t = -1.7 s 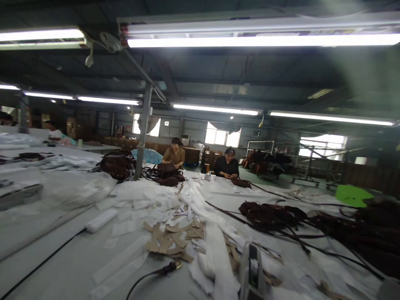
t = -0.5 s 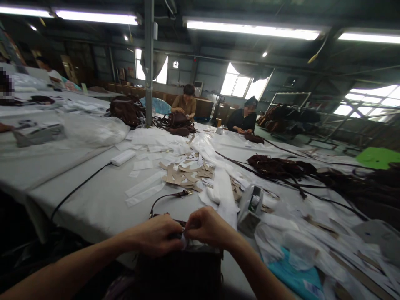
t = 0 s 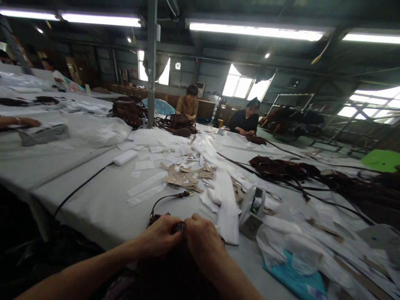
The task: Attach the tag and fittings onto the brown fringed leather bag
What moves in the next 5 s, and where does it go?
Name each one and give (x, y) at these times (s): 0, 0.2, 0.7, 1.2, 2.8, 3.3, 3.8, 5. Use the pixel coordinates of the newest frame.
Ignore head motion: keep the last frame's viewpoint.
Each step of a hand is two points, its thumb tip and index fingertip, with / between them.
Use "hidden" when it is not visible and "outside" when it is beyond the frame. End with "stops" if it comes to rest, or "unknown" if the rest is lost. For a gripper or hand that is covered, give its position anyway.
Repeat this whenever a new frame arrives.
brown fringed leather bag: (172, 267) (172, 266) (177, 262) (180, 257) (187, 253) (184, 247) (181, 246) (179, 253)
small white paper tag: (183, 227) (185, 220) (195, 218) stops
left hand: (185, 231)/(181, 238) (193, 224)/(185, 231) (196, 215)/(190, 226) (191, 212)/(188, 221) (196, 215)/(194, 223) (194, 216)/(196, 221) (194, 214)/(196, 221) (193, 214)/(193, 223)
right hand: (192, 228)/(184, 230) (197, 227)/(189, 229) (202, 237)/(194, 222) (204, 242)/(198, 225) (275, 235)/(272, 236) (254, 209)/(253, 216) (259, 219)/(257, 225) (207, 226)/(205, 235)

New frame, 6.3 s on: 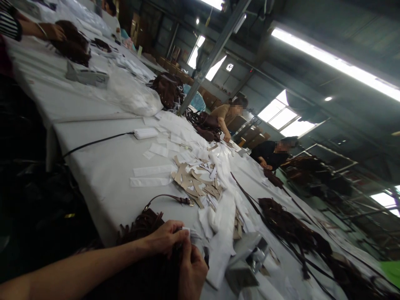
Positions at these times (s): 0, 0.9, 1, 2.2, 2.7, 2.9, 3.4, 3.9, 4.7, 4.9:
brown fringed leather bag: (153, 262) (153, 263) (152, 262) (154, 261) (156, 256) (161, 254) (161, 254) (153, 260) (152, 270) (154, 270)
brown leather strap with metal clasp: (166, 196) (166, 196) (166, 196) (166, 196) (166, 196) (166, 196) (166, 196) (172, 198) (155, 212) (153, 213)
small white paper tag: (186, 234) (185, 234) (184, 233) (188, 239) (188, 249) (190, 235) (185, 233) (188, 230) (193, 242) (192, 232)
left hand: (191, 231)/(184, 239) (188, 226)/(185, 238) (187, 225)/(184, 237) (188, 231)/(189, 221) (190, 238)/(193, 222) (189, 223)/(189, 216) (186, 210)/(188, 209) (184, 199)/(184, 198) (198, 238)/(192, 234) (193, 239)/(187, 237)
right hand: (186, 239)/(178, 246) (186, 242)/(181, 248) (188, 245)/(183, 251) (187, 243)/(208, 238) unknown

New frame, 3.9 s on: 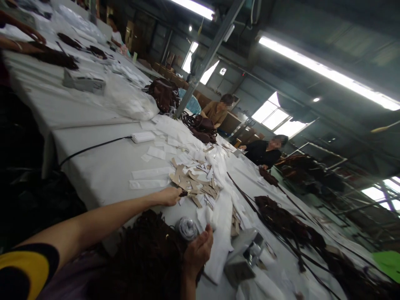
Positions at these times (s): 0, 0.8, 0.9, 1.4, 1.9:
brown fringed leather bag: (153, 258) (152, 266) (154, 266) (167, 254) (170, 257)
brown leather strap with metal clasp: (170, 198) (154, 211) (153, 212) (156, 210) (153, 213)
small white paper tag: (186, 227) (191, 238) (190, 229) (190, 234) (189, 240)
left hand: (182, 199)/(182, 198) (196, 233)/(190, 230) (191, 235)/(186, 233) (199, 236)/(194, 239) (190, 230)/(186, 235)
right hand: (207, 234)/(209, 226) (205, 232)/(201, 225) (206, 234)/(196, 227) (200, 233)/(193, 228) (208, 244)/(199, 238)

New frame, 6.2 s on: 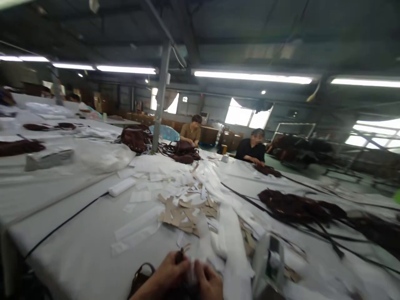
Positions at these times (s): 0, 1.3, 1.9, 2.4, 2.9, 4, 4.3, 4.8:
brown fringed leather bag: (175, 292) outside outside outside outside stops
small white paper tag: hidden (192, 283) (194, 278) (194, 277) (194, 277) (193, 273) (192, 275) (189, 276)
left hand: (194, 258)/(187, 265) (192, 266)/(189, 278) (194, 267)/(191, 281) (193, 266)/(189, 279) (192, 267)/(195, 270) (191, 265)/(189, 269) (189, 261)/(187, 268) (184, 252)/(186, 268)
right hand: (197, 261)/(196, 277) (212, 260)/(205, 262) (207, 260)/(200, 266) (209, 261)/(201, 271) (207, 261)/(200, 275) (206, 260)/(199, 278) (205, 259)/(199, 276) (214, 261)/(204, 275)

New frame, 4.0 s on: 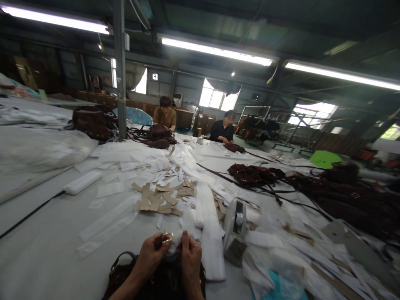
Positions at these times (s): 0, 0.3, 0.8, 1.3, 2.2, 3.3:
left hand: (171, 239)/(170, 243) (170, 237)/(169, 243) (165, 231)/(168, 243) (175, 241)/(175, 250) (167, 238)/(173, 245) (170, 244)/(169, 227)

